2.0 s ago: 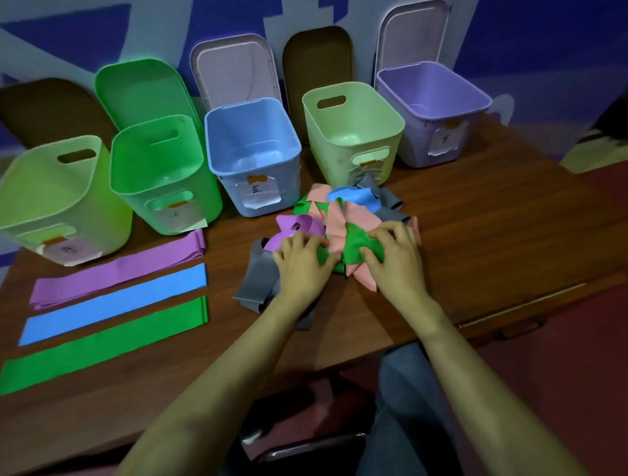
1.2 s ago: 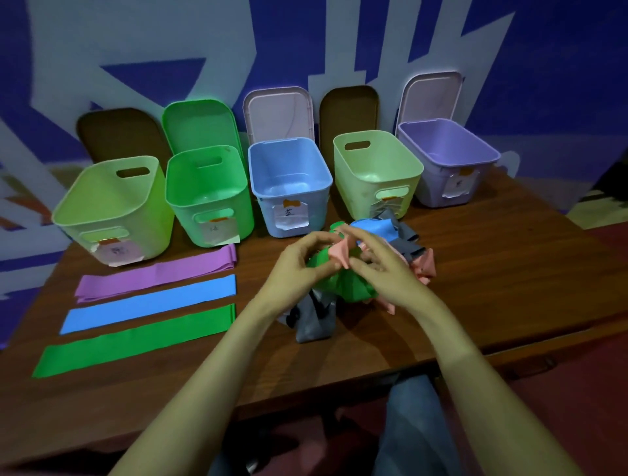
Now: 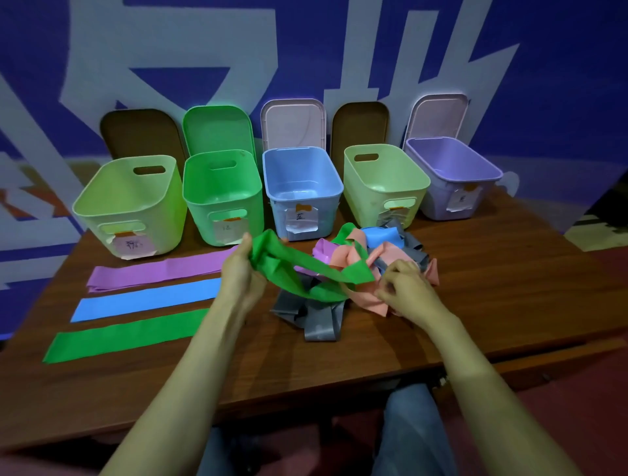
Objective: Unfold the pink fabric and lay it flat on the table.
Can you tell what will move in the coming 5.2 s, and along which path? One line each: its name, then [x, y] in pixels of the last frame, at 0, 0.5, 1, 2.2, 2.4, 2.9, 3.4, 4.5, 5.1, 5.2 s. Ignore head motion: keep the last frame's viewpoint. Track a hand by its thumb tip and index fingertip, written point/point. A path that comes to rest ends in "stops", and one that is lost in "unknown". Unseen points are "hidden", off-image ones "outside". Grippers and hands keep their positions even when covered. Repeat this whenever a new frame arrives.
green resistance band: [299, 272] [306, 287] [390, 310] [346, 315] [349, 314] [353, 304] [345, 315] [340, 290] [182, 316] [157, 315]
left hand: [252, 234]/[273, 238] [263, 235]/[274, 248] [352, 278]/[350, 294] [297, 306]/[284, 312] [301, 308]/[290, 316] [291, 284]/[298, 286] [288, 313]/[284, 293] [249, 285]/[241, 283] [85, 332]/[81, 329] [60, 334]/[60, 328]
right hand: [376, 290]/[383, 293] [356, 284]/[345, 271] [384, 241]/[387, 251] [400, 297]/[393, 296] [406, 284]/[404, 283] [424, 279]/[406, 275] [412, 306]/[404, 300] [424, 288]/[433, 269] [272, 300]/[268, 297] [248, 295]/[246, 291]

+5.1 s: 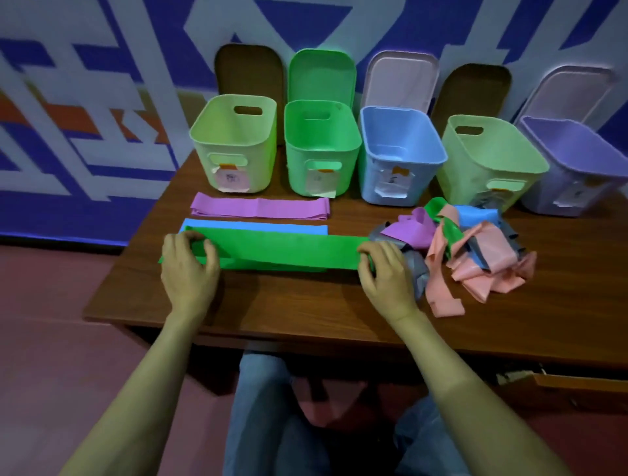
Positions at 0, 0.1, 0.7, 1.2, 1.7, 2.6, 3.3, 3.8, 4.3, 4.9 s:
green resistance band: [283, 249] [258, 244] [251, 258] [244, 257] stops
pink resistance band: [493, 247] [493, 247] [493, 247] [493, 247] [493, 247] [492, 250] [523, 230] [457, 251] [437, 263] [442, 259]
pink resistance band: [496, 280] [496, 280] [496, 280] [496, 280] [496, 280] hidden [534, 274] [469, 283] [463, 286] [469, 286]
pink resistance band: [439, 278] [439, 278] [439, 278] [439, 278] [439, 278] [461, 254] [481, 281] [500, 257] [522, 228] [522, 228]
blue resistance band: [478, 217] [478, 217] [478, 217] [478, 217] [478, 217] [478, 217] [478, 217] [478, 217] [507, 229] [566, 207]
left hand: [202, 244]/[197, 241] [180, 242]/[178, 237] [171, 252]/[172, 247] [302, 283]/[299, 273] [409, 289]/[406, 274] [448, 225]/[450, 231] [514, 251]/[489, 209] [452, 208]/[465, 207] [431, 227]/[432, 232] [420, 223]/[430, 223]
right hand: [368, 253]/[362, 250] [342, 244]/[339, 241] [321, 257]/[321, 255] [346, 276]/[344, 265] [469, 300]/[466, 286] [510, 234]/[507, 230] [547, 188]/[547, 187] [486, 254]/[475, 253] [509, 250]/[514, 235] [477, 254]/[475, 257]

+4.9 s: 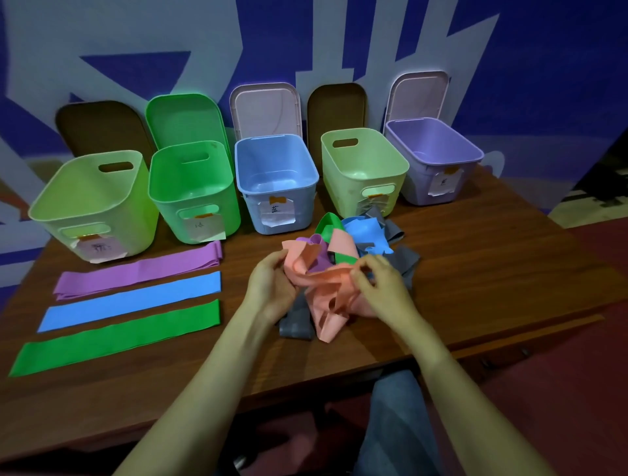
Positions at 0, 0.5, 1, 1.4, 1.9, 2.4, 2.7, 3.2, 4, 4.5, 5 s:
pink resistance band: [324, 282] [320, 270] [310, 264] [296, 287] [316, 275] [312, 270] [322, 281] [314, 272] [366, 259] [362, 244] [387, 243]
pink resistance band: [334, 312] [324, 312] [315, 304] [313, 323] [324, 318] [324, 318] [324, 318] [324, 318] [324, 318] [318, 292] [279, 303]
left hand: [292, 253]/[306, 249] [332, 266]/[316, 257] [265, 241]/[269, 250] [278, 248]/[293, 242] [235, 253]/[240, 255] [251, 241]/[264, 243] [271, 276]/[263, 256] [278, 231]/[284, 233] [303, 282]/[295, 249] [286, 270]/[287, 266] [322, 219]/[326, 211]
right hand: [353, 269]/[353, 272] [323, 243]/[330, 251] [353, 222]/[351, 234] [305, 255]/[313, 242] [352, 242]/[343, 240] [357, 257]/[383, 221] [365, 257]/[361, 249] [330, 266]/[314, 263] [391, 212]/[386, 209] [389, 197]/[387, 186] [403, 183]/[400, 165]

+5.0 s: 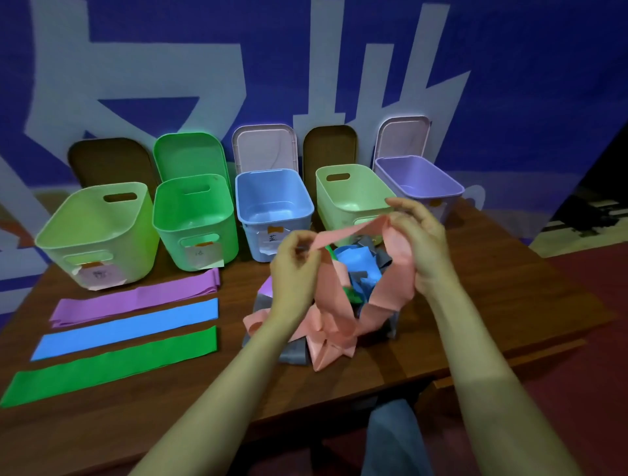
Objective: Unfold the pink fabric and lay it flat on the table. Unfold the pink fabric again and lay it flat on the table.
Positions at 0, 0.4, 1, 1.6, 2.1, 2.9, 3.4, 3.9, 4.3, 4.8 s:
pink resistance band: [378, 270] [332, 302] [343, 303] [339, 301] [292, 292] [105, 410] [109, 407] [115, 406] [106, 408] [106, 408]
pink resistance band: [314, 325] [314, 325] [314, 325] [314, 325] [314, 325] [314, 325] [314, 325] [314, 325] [258, 342] [302, 312]
left hand: [319, 247]/[322, 240] [316, 263]/[324, 242] [332, 263]/[336, 272] [340, 330]/[345, 330] [236, 317]/[229, 313] [31, 416]/[1, 421] [37, 415]/outside [48, 425]/[43, 418] [265, 348]/[262, 336] [297, 323]/[287, 317]
right hand: [391, 216]/[387, 200] [352, 253]/[344, 252] [345, 250]/[345, 233] [378, 222]/[365, 217] [376, 252]/[364, 238] [209, 374]/[203, 369] [217, 370]/[213, 364] [212, 374]/[214, 361] [294, 337]/[294, 321] [328, 302]/[327, 298]

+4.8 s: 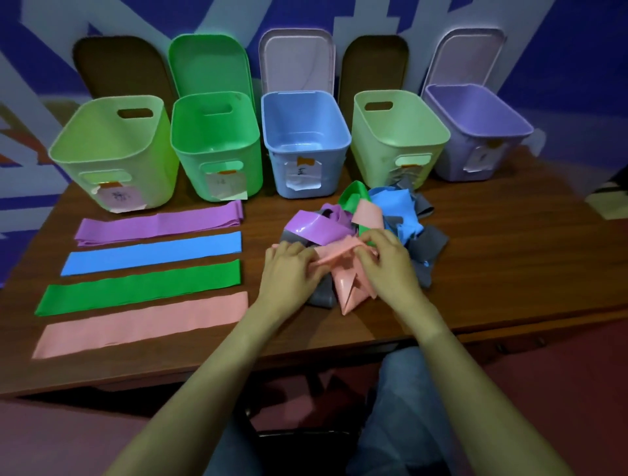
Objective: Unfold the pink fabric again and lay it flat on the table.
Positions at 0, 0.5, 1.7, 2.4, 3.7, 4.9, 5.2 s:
pink resistance band: [341, 253] [348, 207] [335, 180] [325, 176] [326, 212] [340, 248] [339, 258]
left hand: [325, 265]/[314, 258] [331, 210]/[325, 217] [316, 190]/[326, 176] [240, 199]/[250, 176] [250, 221]/[255, 209] [274, 275]/[269, 262] [285, 264]/[262, 278]
right hand: [361, 247]/[360, 242] [390, 179]/[381, 166] [367, 159]/[358, 143] [398, 157]/[391, 132] [407, 201]/[402, 185] [424, 212]/[423, 192] [422, 236]/[418, 224]

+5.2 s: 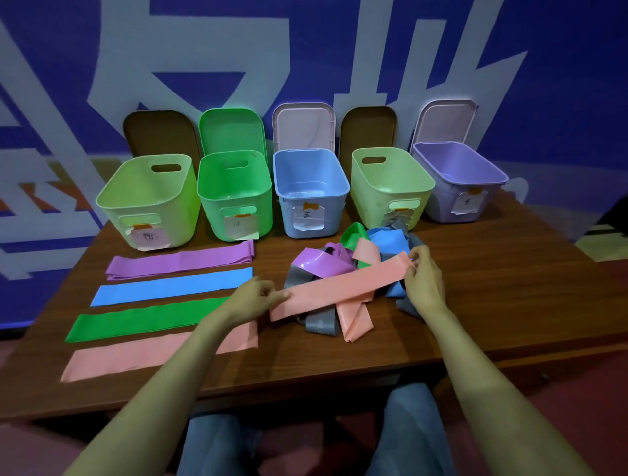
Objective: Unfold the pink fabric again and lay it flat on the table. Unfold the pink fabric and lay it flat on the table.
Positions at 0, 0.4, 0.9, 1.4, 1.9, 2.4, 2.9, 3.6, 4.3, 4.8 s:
pink resistance band: [341, 288] [342, 283] [318, 229] [184, 303] [153, 350] stops
pink resistance band: [355, 312] [355, 312] [355, 312] [355, 312] [355, 312] [355, 312] [355, 312] [355, 312] [370, 261] [340, 247]
green resistance band: [354, 238] [354, 238] [354, 238] [354, 238] [354, 238] [354, 238] [354, 238] [361, 250] [368, 206] [349, 215]
left hand: [292, 293]/[271, 306] [285, 296]/[266, 302] [247, 230]/[236, 210] [106, 301]/[101, 301] [85, 344]/[73, 343] [76, 354]/[66, 348] [245, 320]/[235, 310] [339, 297]/[330, 291] [368, 201]/[364, 203] [297, 196]/[310, 193]
right hand: [415, 269]/[411, 259] [421, 268]/[412, 261] [403, 223]/[392, 216] [273, 284]/[272, 283] [249, 336]/[249, 338] [247, 339]/[248, 339] [295, 317]/[295, 307] [376, 291]/[371, 268] [382, 178]/[372, 179] [390, 200]/[394, 211]

